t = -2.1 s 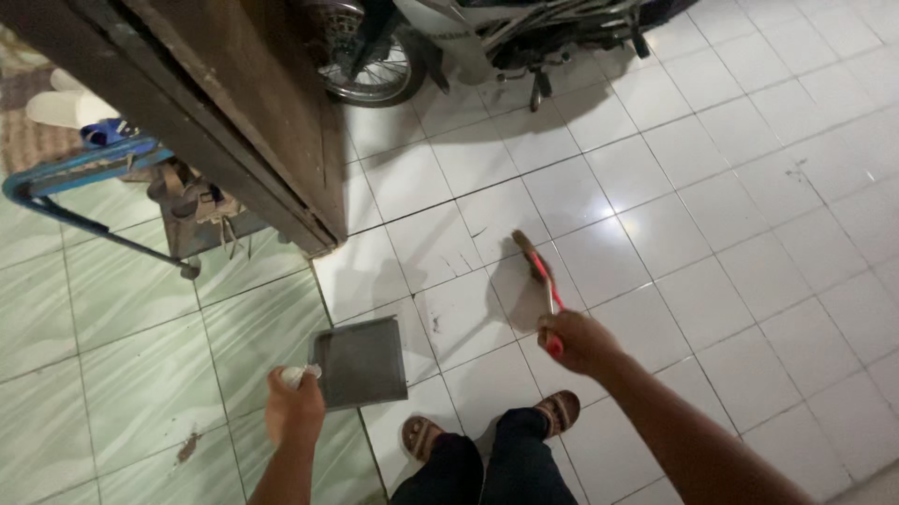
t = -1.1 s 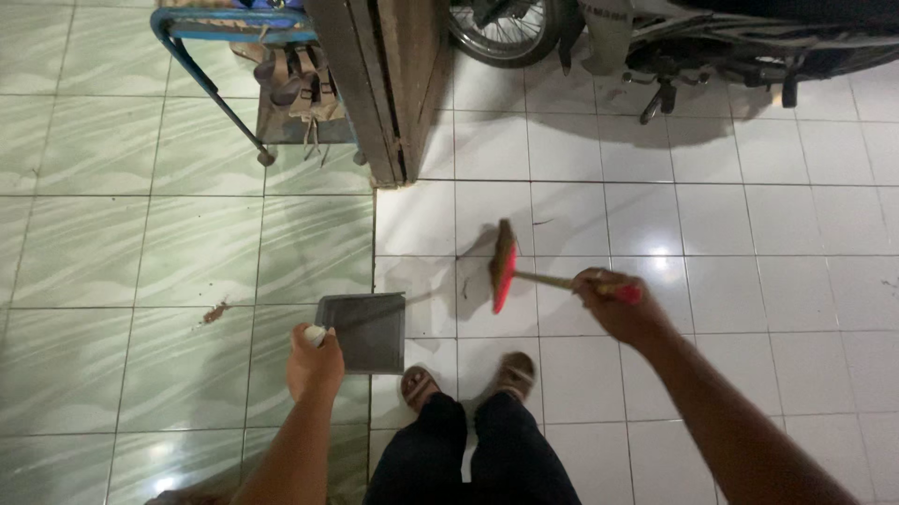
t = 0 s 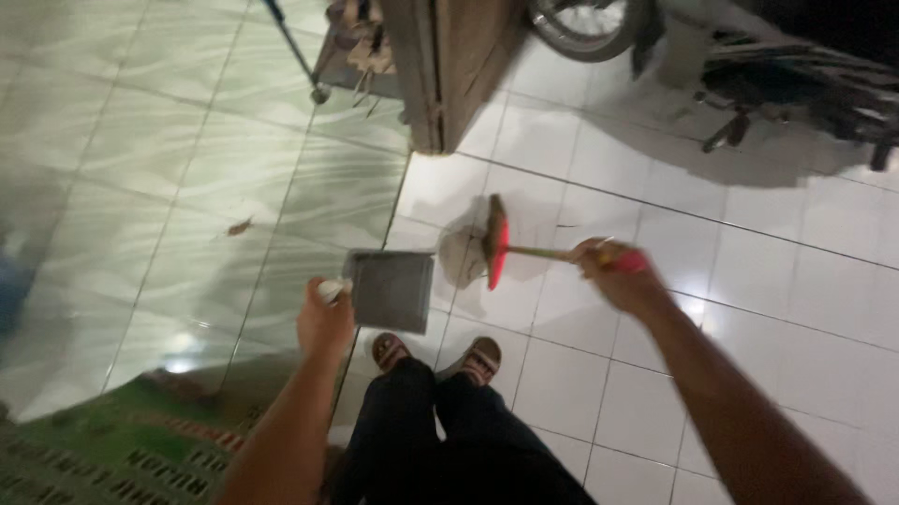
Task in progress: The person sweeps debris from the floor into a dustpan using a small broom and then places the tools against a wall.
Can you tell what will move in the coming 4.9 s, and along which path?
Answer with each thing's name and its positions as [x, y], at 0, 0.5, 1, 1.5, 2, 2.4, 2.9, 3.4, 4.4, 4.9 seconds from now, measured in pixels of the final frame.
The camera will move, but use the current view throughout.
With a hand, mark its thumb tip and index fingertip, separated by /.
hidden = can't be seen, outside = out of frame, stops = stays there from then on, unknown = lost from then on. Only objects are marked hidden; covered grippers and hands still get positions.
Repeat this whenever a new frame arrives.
broom with red head and wooden handle: [508, 248] [544, 229] [466, 240] [524, 255] [487, 266] [408, 238] [473, 271] [352, 233] [439, 200] [420, 182]
gray long-handled dustpan: [389, 290] [381, 306] [361, 292] [342, 284] [316, 281] [302, 267] [283, 263] [272, 271] [280, 247] [280, 236]
left hand: [347, 290]/[324, 283] [338, 297]/[313, 290] [325, 284]/[303, 276] [298, 278]/[275, 270] [275, 272]/[258, 266] [266, 259]/[251, 250] [251, 260]/[236, 251] [239, 264]/[225, 257] [236, 241]/[217, 239] [230, 234]/[213, 229]
right hand: [581, 254]/[575, 257] [563, 254]/[566, 252] [481, 297]/[484, 294] [590, 294]/[591, 291] [457, 307]/[463, 306] [447, 273]/[450, 275] [466, 306]/[469, 305] [391, 246]/[396, 250] [420, 246]/[425, 248] [469, 169]/[474, 176]

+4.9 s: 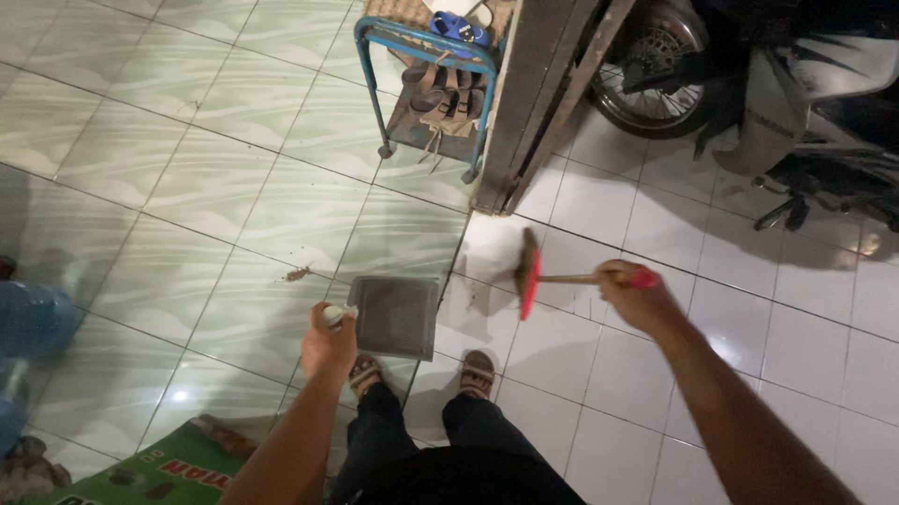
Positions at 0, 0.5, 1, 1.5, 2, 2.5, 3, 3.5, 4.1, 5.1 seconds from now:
broom with red head and wooden handle: [539, 278] [559, 277] [418, 266] [533, 311] [454, 303] [437, 288] [430, 275] [395, 269] [590, 374] [547, 330]
gray long-handled dustpan: [393, 317] [348, 315] [316, 303] [308, 296] [310, 311] [293, 297] [273, 307] [285, 305] [357, 319] [346, 332]
left hand: [349, 314]/[330, 306] [306, 311]/[287, 302] [278, 294]/[264, 283] [268, 296]/[252, 286] [273, 302]/[256, 292] [253, 296]/[241, 286] [237, 301]/[225, 294] [252, 302]/[239, 294] [316, 315]/[300, 301] [299, 330]/[276, 321]
right hand: [596, 274]/[594, 277] [548, 317]/[546, 315] [437, 309]/[441, 307] [548, 340]/[555, 341] [427, 339]/[436, 338] [496, 293]/[498, 299] [404, 309]/[410, 307] [462, 287]/[465, 291] [569, 407]/[572, 411] [592, 350]/[593, 349]

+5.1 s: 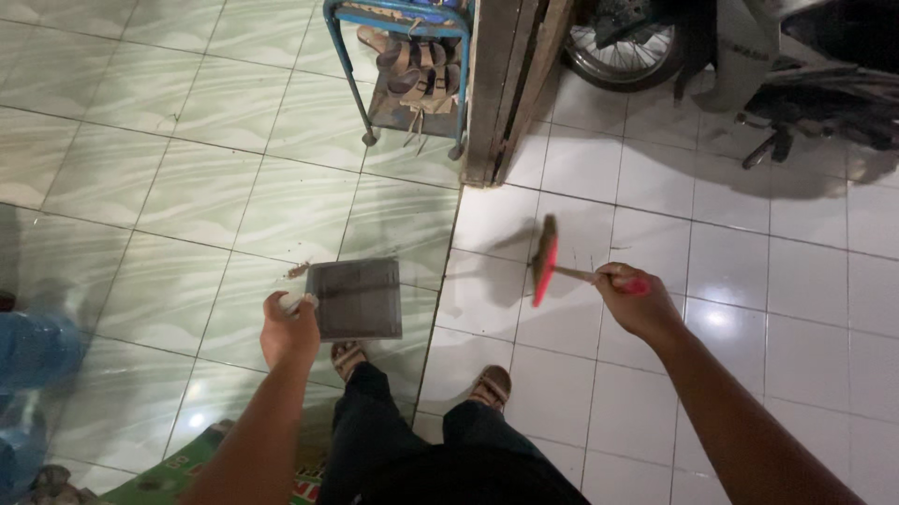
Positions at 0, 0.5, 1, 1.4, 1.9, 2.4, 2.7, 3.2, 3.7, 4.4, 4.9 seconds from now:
broom with red head and wooden handle: [552, 268] [458, 249] [331, 221] [407, 181] [371, 191] [439, 250] [465, 301] [442, 410] [431, 502] outside [385, 426]
gray long-handled dustpan: [354, 299] [321, 284] [257, 238] [245, 230] [288, 219] [316, 218] [330, 211] [367, 245] [369, 302] [374, 300] [358, 304]
left hand: [308, 299]/[284, 295] [266, 266]/[251, 260] [214, 227]/[202, 224] [208, 214]/[192, 207] [247, 197]/[232, 192] [295, 183]/[288, 168] [322, 174]/[322, 156] [372, 201]/[380, 179] [379, 260]/[389, 236] [377, 262]/[386, 240] [365, 261]/[375, 239]
right hand: [598, 278]/[599, 280] [444, 306]/[450, 306] [384, 244]/[389, 247] [400, 229]/[405, 230] [395, 265]/[393, 260] [465, 321]/[469, 325] [458, 378]/[468, 377] [429, 504]/[439, 501] [392, 504]/[396, 504] outside [356, 460]/[360, 457]

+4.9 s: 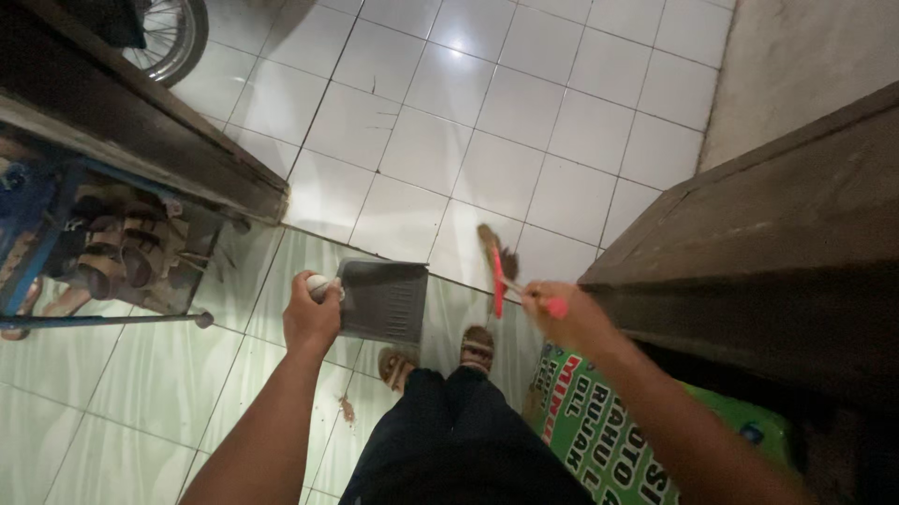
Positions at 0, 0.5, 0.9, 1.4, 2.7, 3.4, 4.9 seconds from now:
broom with red head and wooden handle: [501, 276] [578, 234] [510, 269] [516, 212] [426, 259] [389, 332] [496, 320]
gray long-handled dustpan: [382, 300] [373, 301] [368, 309] [369, 310] [294, 395] [313, 414] [298, 425]
left hand: [337, 284]/[315, 276] [321, 291]/[295, 285] [322, 303]/[294, 297] [320, 309]/[293, 306] [260, 397]/[237, 387] [275, 412]/[250, 405] [257, 431]/[235, 425]
right hand: [528, 302]/[526, 303] [583, 263]/[583, 260] [519, 291]/[518, 292] [537, 230]/[537, 232] [456, 302]/[461, 291] [459, 341]/[455, 331] [512, 356]/[518, 348]

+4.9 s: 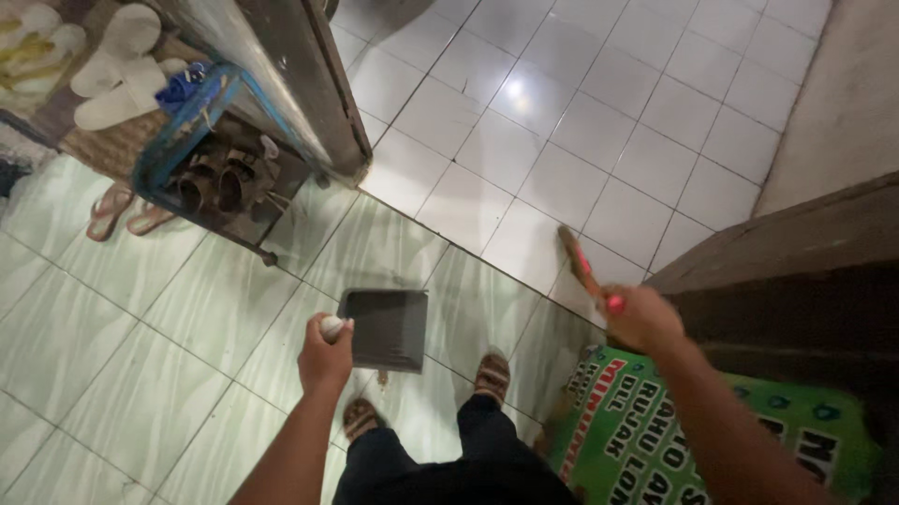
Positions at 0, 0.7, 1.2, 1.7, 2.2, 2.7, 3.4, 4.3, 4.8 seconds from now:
broom with red head and wooden handle: [584, 269] [452, 320] [445, 256] [453, 265] [423, 299] [397, 230] [309, 338] [470, 429] [488, 444]
gray long-handled dustpan: [384, 330] [331, 348] [301, 342] [329, 333] [338, 345] [293, 338] [252, 326] [284, 373] [306, 380]
left hand: [350, 323]/[328, 317] [295, 335]/[280, 324] [275, 332]/[258, 321] [292, 330]/[273, 322] [299, 334]/[278, 322] [255, 330]/[242, 317] [230, 312]/[222, 296] [259, 342]/[256, 318] [274, 357]/[268, 331]
right hand: [596, 301]/[598, 300] [469, 381]/[475, 371] [476, 307]/[478, 293] [464, 367]/[457, 359] [495, 329]/[490, 322] [400, 323]/[396, 312] [337, 469]/[333, 458] [498, 502]/[512, 488] outside/[533, 495]

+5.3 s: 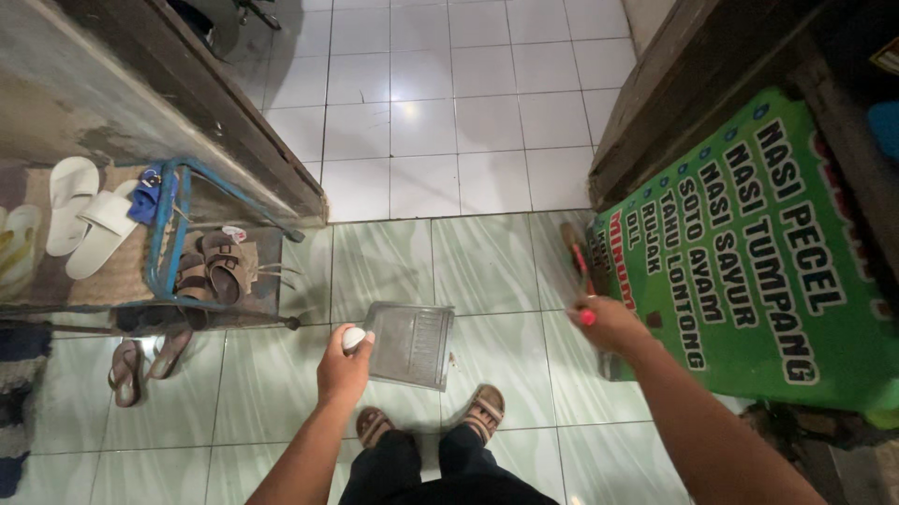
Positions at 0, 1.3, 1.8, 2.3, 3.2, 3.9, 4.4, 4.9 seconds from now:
broom with red head and wooden handle: [580, 262] [515, 294] [579, 246] [504, 319] [477, 354] [572, 378] [518, 387] [598, 361]
gray long-handled dustpan: [409, 345] [408, 361] [405, 364] [385, 373] [353, 382] [349, 392] [370, 401] [399, 408]
left hand: [371, 337]/[354, 327] [368, 359]/[351, 351] [357, 371]/[341, 364] [355, 369]/[342, 360] [323, 368]/[317, 357] [317, 376]/[312, 364] [342, 385]/[333, 373] [359, 401]/[349, 386]
right hand: [570, 314]/[576, 312] [560, 343]/[557, 334] [581, 297]/[582, 295] [547, 364]/[551, 355] [490, 413]/[497, 404] [589, 423]/[597, 411] [538, 431]/[542, 424] [593, 415]/[596, 408]

